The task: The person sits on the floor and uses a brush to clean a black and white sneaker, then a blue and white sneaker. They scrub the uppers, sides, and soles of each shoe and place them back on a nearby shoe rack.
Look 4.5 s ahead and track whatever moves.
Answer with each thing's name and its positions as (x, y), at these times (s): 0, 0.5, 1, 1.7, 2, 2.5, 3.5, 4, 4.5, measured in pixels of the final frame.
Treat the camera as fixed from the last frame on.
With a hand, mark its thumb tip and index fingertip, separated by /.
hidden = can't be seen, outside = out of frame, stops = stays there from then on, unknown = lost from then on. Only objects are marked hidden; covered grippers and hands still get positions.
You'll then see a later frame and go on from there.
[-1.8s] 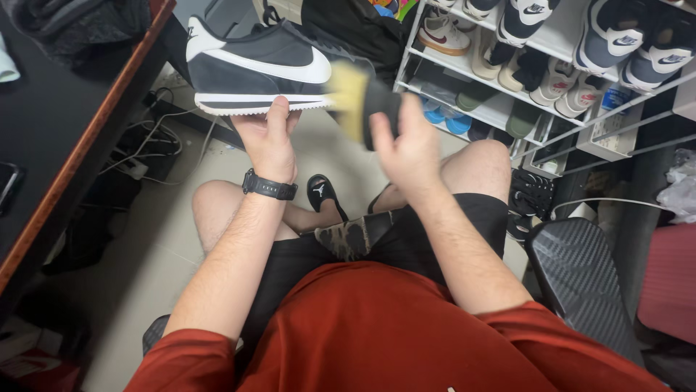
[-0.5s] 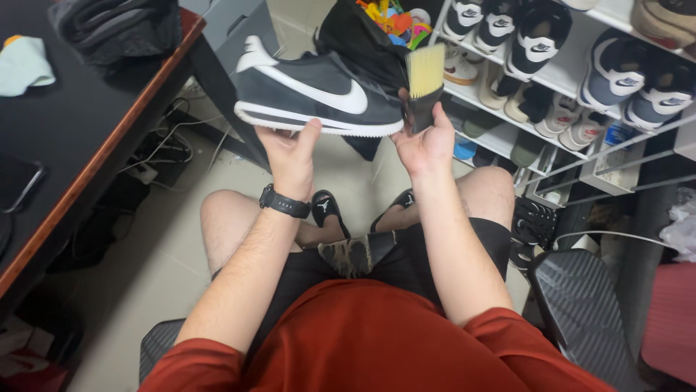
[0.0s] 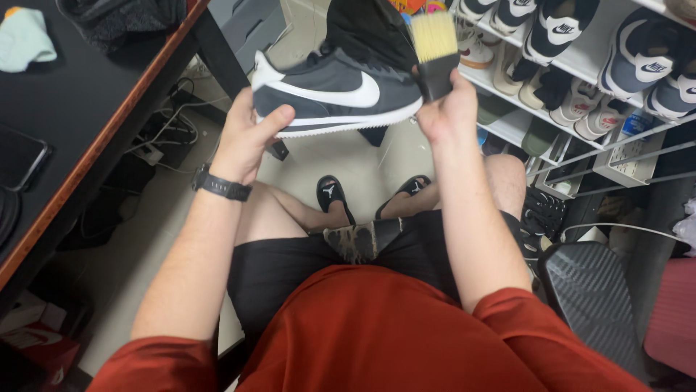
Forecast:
black and white sneaker: (335, 94) (330, 107) (327, 67) (306, 74) (303, 73) (301, 74) (309, 55) (294, 60) (295, 60)
black brush with yellow bristles: (435, 54) (432, 42) (325, 116) (304, 131) (329, 130) (334, 103) (327, 120) (369, 135) (368, 88)
left hand: (287, 113)/(279, 91) (279, 113)/(270, 96) (277, 104)/(258, 93) (267, 94)/(257, 89) (263, 92)/(255, 86) (264, 91)/(260, 86) (281, 87)/(261, 87) (284, 85)/(247, 79) (283, 92)/(247, 85)
right hand: (453, 69)/(434, 56) (449, 55)/(430, 43) (353, 119)/(372, 112) (331, 164)/(340, 149) (340, 149)/(355, 132) (360, 131)/(369, 115) (348, 118)/(355, 106) (365, 132)/(382, 136) (379, 83)/(390, 75)

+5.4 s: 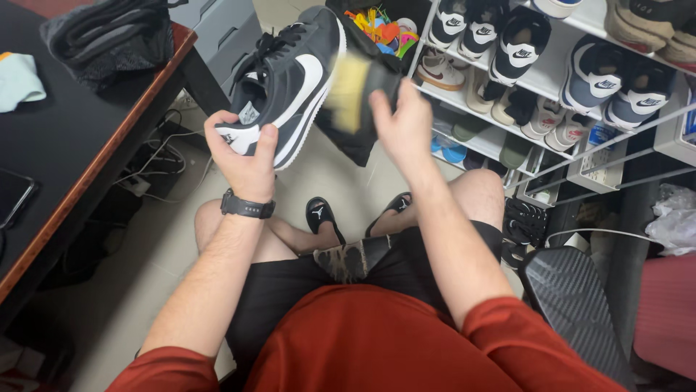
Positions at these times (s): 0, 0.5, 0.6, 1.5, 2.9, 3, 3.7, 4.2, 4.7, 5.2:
black and white sneaker: (287, 85) (285, 88) (275, 81) (289, 84) (285, 89) (289, 93) (304, 102) (289, 123) (292, 134) (303, 123)
black brush with yellow bristles: (361, 94) (380, 98) (364, 122) (315, 212) (360, 132) (360, 128) (417, 100) (399, 124) (380, 137) (412, 137)
left hand: (272, 127)/(236, 117) (258, 121)/(230, 113) (250, 117)/(227, 110) (269, 103)/(242, 92) (282, 119)/(242, 112) (279, 118)/(242, 112) (262, 118)/(246, 109) (238, 127)/(236, 115) (252, 128)/(251, 115) (255, 122)/(254, 112)
right hand: (382, 97)/(402, 102) (396, 93)/(407, 80) (392, 116)/(392, 96) (298, 192)/(305, 129) (367, 117)/(380, 102) (371, 114)/(383, 97) (414, 85)/(431, 66) (412, 129)/(422, 117) (408, 128)/(420, 114) (412, 132)/(426, 122)

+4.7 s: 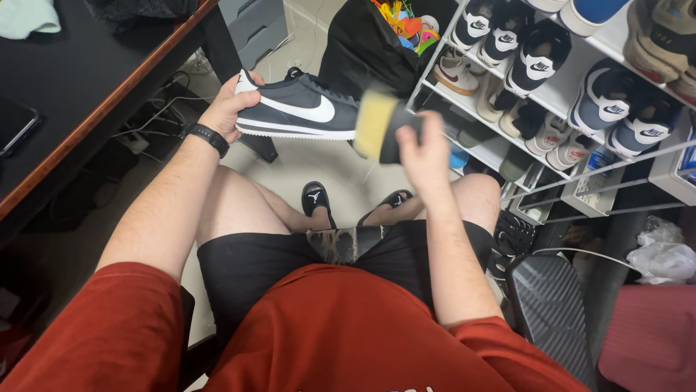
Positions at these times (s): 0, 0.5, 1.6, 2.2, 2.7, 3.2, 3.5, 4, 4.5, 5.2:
black and white sneaker: (298, 109) (311, 100) (305, 141) (337, 124) (339, 145) (337, 135) (318, 124) (308, 122) (316, 121) (318, 126)
black brush with yellow bristles: (385, 128) (416, 134) (345, 185) (389, 174) (426, 166) (409, 129) (396, 131) (369, 101) (374, 97) (356, 128)
left hand: (259, 94)/(260, 82) (263, 89)/(263, 79) (318, 138)/(301, 118) (263, 101)/(276, 123) (265, 147)/(319, 157) (314, 183)/(329, 152) (312, 166)/(307, 130) stops
right hand: (414, 125)/(428, 113) (417, 129)/(432, 122) (323, 122)/(318, 119) (367, 95)/(350, 126) (436, 78)/(373, 97) (436, 88)/(400, 113) (421, 125)/(410, 123) (384, 98)/(399, 88) (384, 104)/(400, 91) (374, 119)/(388, 107)

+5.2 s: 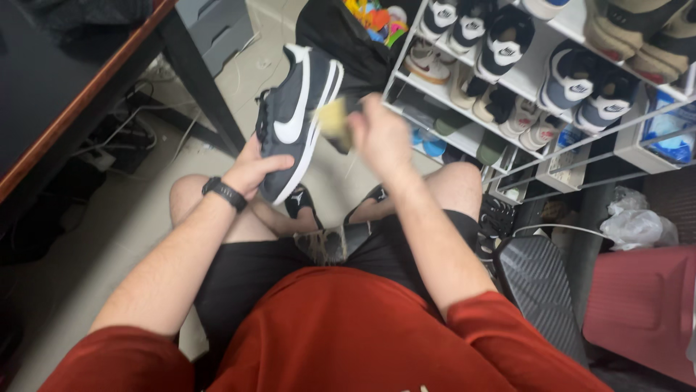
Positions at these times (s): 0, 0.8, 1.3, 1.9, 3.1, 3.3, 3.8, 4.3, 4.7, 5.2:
black and white sneaker: (297, 122) (300, 124) (280, 160) (287, 156) (292, 152) (298, 152) (335, 188) (394, 183) (642, 51) outside
black brush with yellow bristles: (337, 122) (379, 90) (346, 128) (356, 116) (357, 120) (394, 128) (420, 223) (459, 272) (501, 216) (485, 140)
left hand: (292, 160)/(288, 124) (293, 163)/(293, 130) (274, 179)/(286, 149) (277, 172)/(286, 153) (278, 179)/(286, 147) (274, 183)/(284, 149) (273, 185)/(312, 164) (317, 163)/(361, 162) (446, 78)/(449, 41) (479, 50)/(496, 15)
right hand: (354, 111)/(368, 97) (376, 89)/(391, 80) (373, 117)/(381, 104) (348, 120)/(359, 109) (375, 112)/(388, 101) (400, 116)/(409, 111) (377, 176)/(374, 147) (416, 228)/(424, 209) (500, 155)/(517, 157) (507, 87)/(517, 97)

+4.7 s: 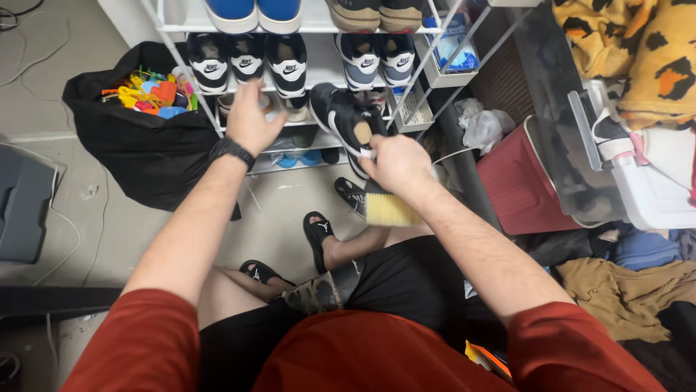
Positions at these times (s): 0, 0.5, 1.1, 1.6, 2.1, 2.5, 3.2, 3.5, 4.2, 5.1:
black and white sneaker: (348, 122) (340, 38) (320, 15) (321, 32) (320, 37) (318, 73) stops
black brush with yellow bristles: (389, 203) (345, 148) (320, 101) (332, 107) (345, 105) (370, 118) (399, 100) (410, 173) (293, 245) (298, 271)
blue and white sneaker: (360, 60) (360, 60) (360, 60) (360, 60) (360, 60) (360, 60) (354, 51) (339, 122) (230, 202) (168, 232)
left hand: (283, 117)/(265, 88) (296, 77)/(289, 45) (297, 77)/(288, 49) (292, 79)/(285, 48) (291, 81)/(283, 46) (323, 69)/(316, 38) (368, 68)/(360, 38) (348, 152)/(348, 120) (167, 230)/(228, 233) (142, 262)/(171, 237)
right hand: (358, 160)/(371, 152) (332, 101)/(345, 102) (312, 61)/(320, 61) (316, 68)/(328, 45) (323, 74)/(325, 46) (353, 82)/(369, 41) (388, 66)/(399, 26) (368, 146)/(361, 102) (232, 226)/(235, 211) (242, 272)/(229, 253)

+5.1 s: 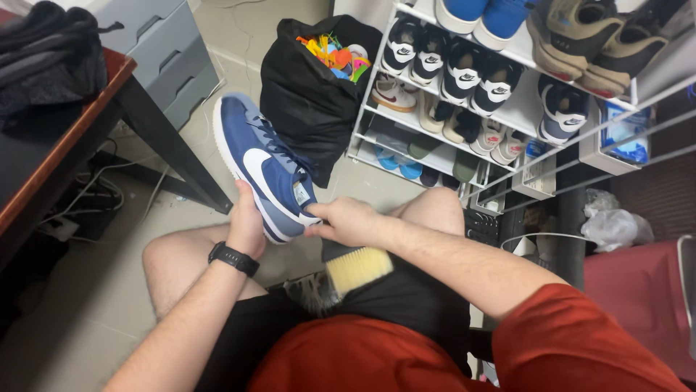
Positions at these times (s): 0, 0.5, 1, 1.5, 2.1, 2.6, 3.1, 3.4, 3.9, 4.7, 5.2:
black brush with yellow bristles: (355, 264) (330, 173) (323, 161) (386, 122) (376, 144) (375, 129) (369, 129) (328, 139) (359, 119) (359, 120) (328, 132)
blue and white sneaker: (264, 166) (292, 164) (320, 182) (318, 178) (294, 159) (250, 149) (248, 136) (248, 137) (240, 142) (317, 169) (326, 180)
left hand: (236, 178)/(264, 171) (269, 177)/(282, 179) (294, 188)/(296, 192) (292, 187)/(297, 189) (287, 174)/(300, 171) (294, 171)/(282, 153) (287, 164)/(273, 144) (289, 164)/(274, 142) (286, 166)/(272, 144) (334, 210)/(319, 176) (337, 212)/(323, 177)
right hand: (308, 235)/(305, 211) (341, 159)/(353, 148) (349, 149)/(363, 138) (367, 122)/(388, 117) (390, 125)/(402, 117) (376, 130)/(383, 110) (385, 125)/(395, 103) (359, 144)/(365, 119) (363, 139)/(368, 118) (369, 124)/(376, 99) (353, 139)/(359, 112)

